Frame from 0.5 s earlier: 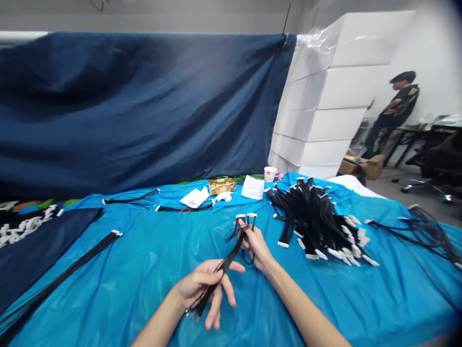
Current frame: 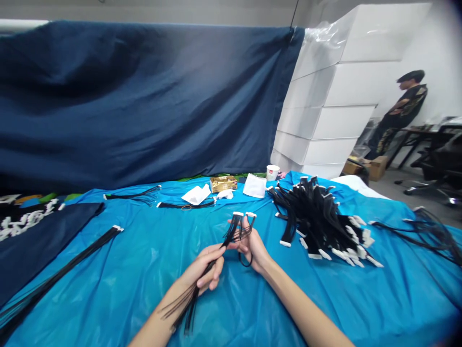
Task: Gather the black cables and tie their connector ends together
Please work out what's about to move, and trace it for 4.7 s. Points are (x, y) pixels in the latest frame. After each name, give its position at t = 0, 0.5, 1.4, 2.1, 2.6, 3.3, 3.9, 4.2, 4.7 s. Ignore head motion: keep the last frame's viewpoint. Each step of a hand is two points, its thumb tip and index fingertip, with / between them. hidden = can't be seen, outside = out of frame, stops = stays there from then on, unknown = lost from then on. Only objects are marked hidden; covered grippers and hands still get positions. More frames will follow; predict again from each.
black cable bundle with white connectors: (218, 254) (211, 257) (205, 266) (211, 270) (212, 266) (207, 266) (210, 264) (211, 265) (214, 269)
left hand: (225, 249)/(237, 248) (216, 238)/(223, 240) (205, 232)/(207, 238) (211, 239)/(212, 239) (212, 235)/(214, 236) (214, 241)/(209, 231) (211, 232)/(216, 226) (216, 235)/(221, 231) (221, 238)/(228, 234)
right hand: (245, 218)/(231, 223) (249, 218)/(235, 213) (226, 249)/(213, 241) (229, 238)/(214, 250) (224, 239)/(220, 251) (223, 255)/(211, 255) (247, 220)/(237, 219) (245, 220)/(234, 219) (227, 236)/(223, 236)

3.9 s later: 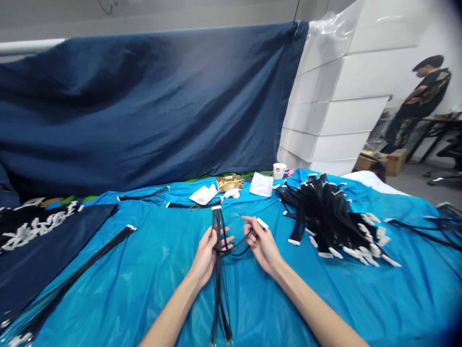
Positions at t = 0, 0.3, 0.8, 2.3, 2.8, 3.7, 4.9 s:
black cable bundle with white connectors: (219, 260) (219, 261) (223, 265) (225, 271) (224, 271) (231, 268) (232, 266)
left hand: (218, 230)/(223, 224) (224, 233)/(229, 229) (229, 235)/(236, 232) (221, 231)/(223, 238) (226, 237)/(228, 237) (228, 240)/(229, 235) (230, 236)/(231, 232)
right hand: (254, 218)/(244, 217) (252, 218)/(240, 217) (234, 233)/(230, 234) (230, 237)/(229, 238) (229, 238)/(225, 241) (231, 234)/(229, 237) (229, 238)/(230, 244)

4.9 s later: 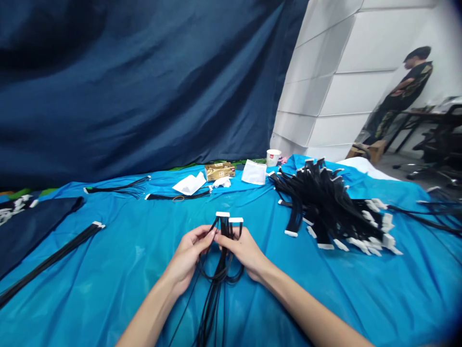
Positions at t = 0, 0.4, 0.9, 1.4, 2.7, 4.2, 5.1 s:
black cable bundle with white connectors: (219, 269) (216, 272) (214, 273) (217, 265) (227, 267) (230, 277) (224, 279)
left hand: (217, 233)/(220, 227) (218, 234)/(222, 229) (215, 234)/(210, 232) (210, 230)/(208, 231) (211, 231)/(217, 225) (214, 233)/(212, 220) (213, 233)/(214, 221)
right hand: (216, 234)/(217, 242) (211, 242)/(213, 248) (210, 243)/(212, 247) (211, 240)/(212, 242) (225, 229)/(218, 229) (218, 236)/(215, 238) (218, 235)/(213, 237)

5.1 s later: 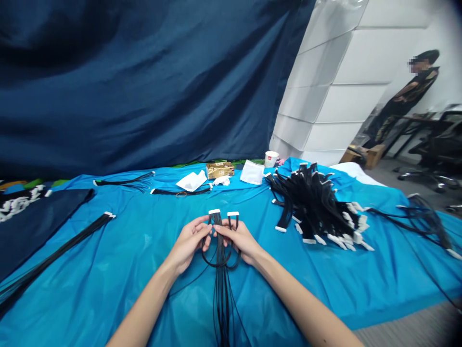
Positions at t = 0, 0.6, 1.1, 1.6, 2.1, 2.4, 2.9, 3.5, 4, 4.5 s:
black cable bundle with white connectors: (221, 262) (218, 266) (222, 268) (221, 277) (229, 264) (226, 260) (223, 255) (222, 260) (224, 272) (215, 260)
left hand: (213, 225)/(214, 216) (212, 224)/(214, 232) (213, 224)/(217, 227) (213, 225)/(217, 227) (233, 253)/(228, 252) (224, 238)/(227, 233) (212, 235)/(216, 225) (236, 201)/(232, 214) (240, 206)/(222, 220) (202, 195)/(198, 215)
right hand: (217, 227)/(213, 229) (225, 215)/(210, 231) (220, 221)/(211, 237) (210, 242)/(205, 253) (224, 217)/(220, 223) (226, 214)/(221, 222) (229, 211)/(215, 221) (230, 213)/(214, 232) (229, 221)/(210, 243) (228, 230)/(218, 232)

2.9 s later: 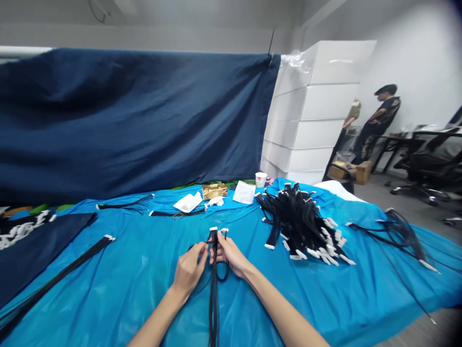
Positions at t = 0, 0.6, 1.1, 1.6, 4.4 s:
black cable bundle with white connectors: (214, 273) (213, 277) (214, 287) (205, 275) (186, 309)
left hand: (205, 253)/(209, 244) (225, 220)/(223, 232) (228, 225)/(213, 238) (195, 216)/(191, 233) (191, 241)/(190, 258)
right hand: (219, 230)/(208, 240) (220, 231)/(206, 250) (218, 239)/(202, 260) (216, 246)/(209, 249) (198, 277)/(189, 272)

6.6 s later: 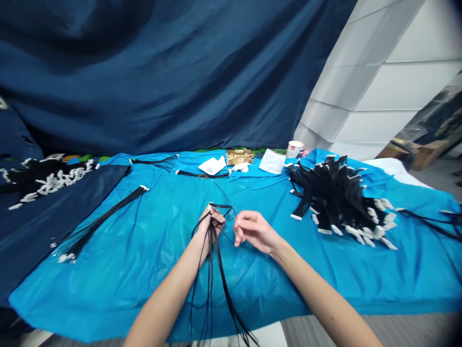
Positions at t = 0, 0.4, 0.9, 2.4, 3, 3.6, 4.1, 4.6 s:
black cable bundle with white connectors: (214, 248) (209, 243) (203, 240) (226, 243) stops
right hand: (238, 223)/(237, 227) (232, 222)/(231, 226) (234, 219)/(233, 223) (231, 222)/(227, 220) stops

